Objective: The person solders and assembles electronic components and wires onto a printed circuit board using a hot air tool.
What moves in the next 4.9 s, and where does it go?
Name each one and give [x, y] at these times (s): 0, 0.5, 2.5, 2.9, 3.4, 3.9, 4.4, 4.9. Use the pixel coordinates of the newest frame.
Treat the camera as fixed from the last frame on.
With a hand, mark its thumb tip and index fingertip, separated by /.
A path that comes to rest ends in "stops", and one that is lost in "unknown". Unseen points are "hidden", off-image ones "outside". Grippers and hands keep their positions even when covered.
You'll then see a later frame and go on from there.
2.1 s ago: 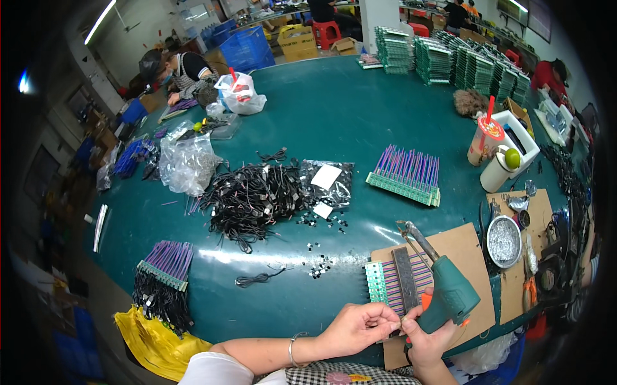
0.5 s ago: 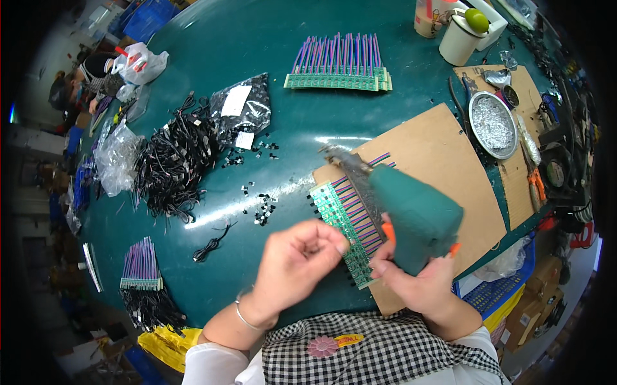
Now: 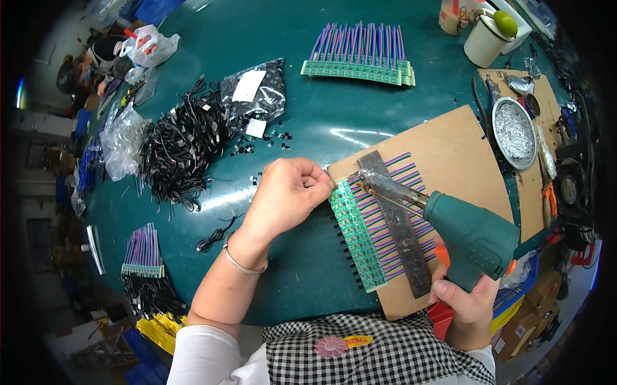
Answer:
green soldering gun: [467, 233] [468, 226] [475, 218] [462, 225] [473, 218] [476, 217] [464, 220] [451, 223]
right hand: [439, 282]/[452, 240] [437, 281]/[454, 229] [446, 272]/[457, 228] [433, 282]/[441, 241] [445, 273]/[458, 224] [446, 275]/[461, 223] [436, 275]/[446, 231] [429, 274]/[436, 245]

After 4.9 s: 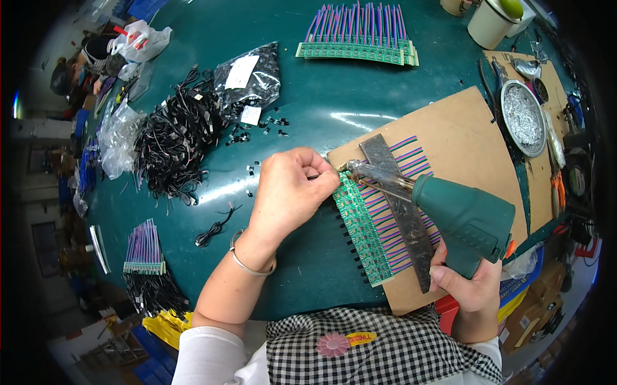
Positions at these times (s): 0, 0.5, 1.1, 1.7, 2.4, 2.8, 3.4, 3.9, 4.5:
green soldering gun: [461, 214] [478, 218] [465, 220] [472, 221] [473, 216] [494, 206] [576, 223] [574, 227] [569, 259]
coiled black USB cable: [314, 176] [314, 175] [314, 173] [315, 173] [315, 172] [314, 168] [315, 172] [315, 174] [298, 219]
coiled black USB cable: [211, 232] [211, 232] [211, 232] [211, 232] [211, 232] [211, 232] [211, 232] [211, 232] [221, 222]
left hand: [329, 174]/[326, 177] [327, 174]/[324, 177] [329, 177]/[325, 175] [330, 178]/[325, 177] [327, 177]/[326, 177] [330, 175]/[327, 177] [322, 177]/[317, 178] [325, 183]/[317, 174] [219, 242]/[214, 237]
right hand: [437, 269]/[445, 237] [448, 277]/[460, 230] [439, 277]/[445, 238] [443, 278]/[452, 235] [443, 276]/[455, 224] [459, 267]/[473, 211] [550, 240]/[557, 208] [543, 249]/[554, 215] [528, 307]/[559, 251]

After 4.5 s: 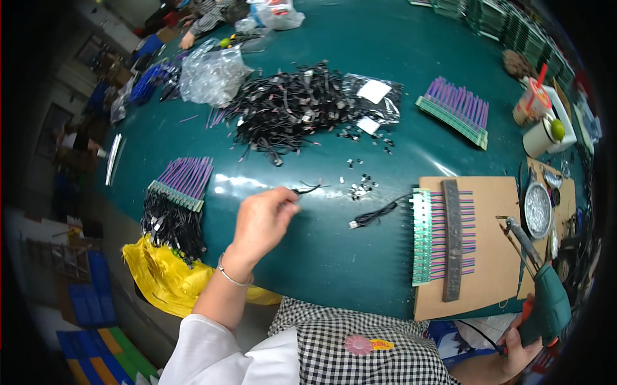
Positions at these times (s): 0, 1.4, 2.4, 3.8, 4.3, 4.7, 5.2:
green soldering gun: [550, 298] [485, 225] [477, 221] [494, 262] [488, 264] [501, 263] [495, 269]
coiled black USB cable: [299, 192] hidden [407, 246] [394, 202] stops
left hand: [293, 206]/[291, 200] [426, 282]/[420, 277] [425, 249]/[426, 247] [410, 202]/[404, 204] [408, 201]/[404, 203] [409, 200]/[405, 202] [409, 205]/[403, 204]
right hand: [516, 329]/[542, 296] [438, 273]/[459, 237] [442, 253]/[447, 247] [468, 290]/[479, 266] [459, 297]/[471, 270] [476, 290]/[487, 266] [466, 298]/[479, 271]

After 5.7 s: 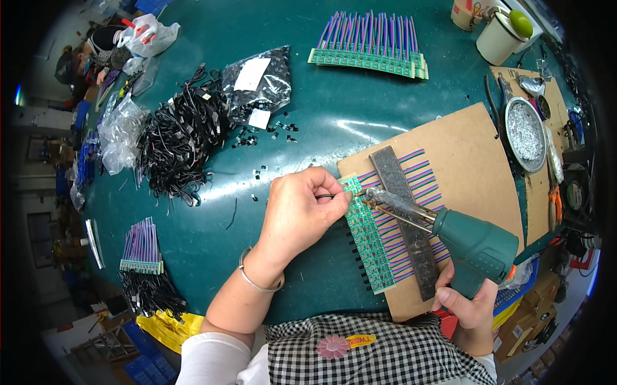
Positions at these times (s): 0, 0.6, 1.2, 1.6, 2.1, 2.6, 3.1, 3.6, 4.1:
green soldering gun: [474, 244] [493, 238] [517, 223] [518, 232] [453, 225] [460, 221] [496, 226] [517, 222] [499, 245]
coiled black USB cable: [325, 196] [327, 194] [298, 238] [298, 238] [298, 238] [298, 238] [298, 238] hidden hidden
coiled black USB cable: hidden hidden hidden [158, 164] [381, 281] [394, 266] [409, 271] [366, 236] [326, 203]
left hand: [343, 196]/[335, 197] [345, 195]/[337, 196] [188, 176]/[188, 160] [169, 150]/[163, 143] [376, 283]/[386, 235] [389, 276]/[386, 263] [400, 272]/[397, 269] [346, 231]/[348, 228] [342, 205]/[336, 205]
right hand: [439, 295]/[451, 260] [459, 291]/[474, 239] [482, 281]/[495, 228] [475, 289]/[491, 239] [392, 283]/[429, 219] [405, 264]/[435, 217] [419, 258]/[463, 216] [455, 259]/[490, 213] [462, 298]/[484, 242]

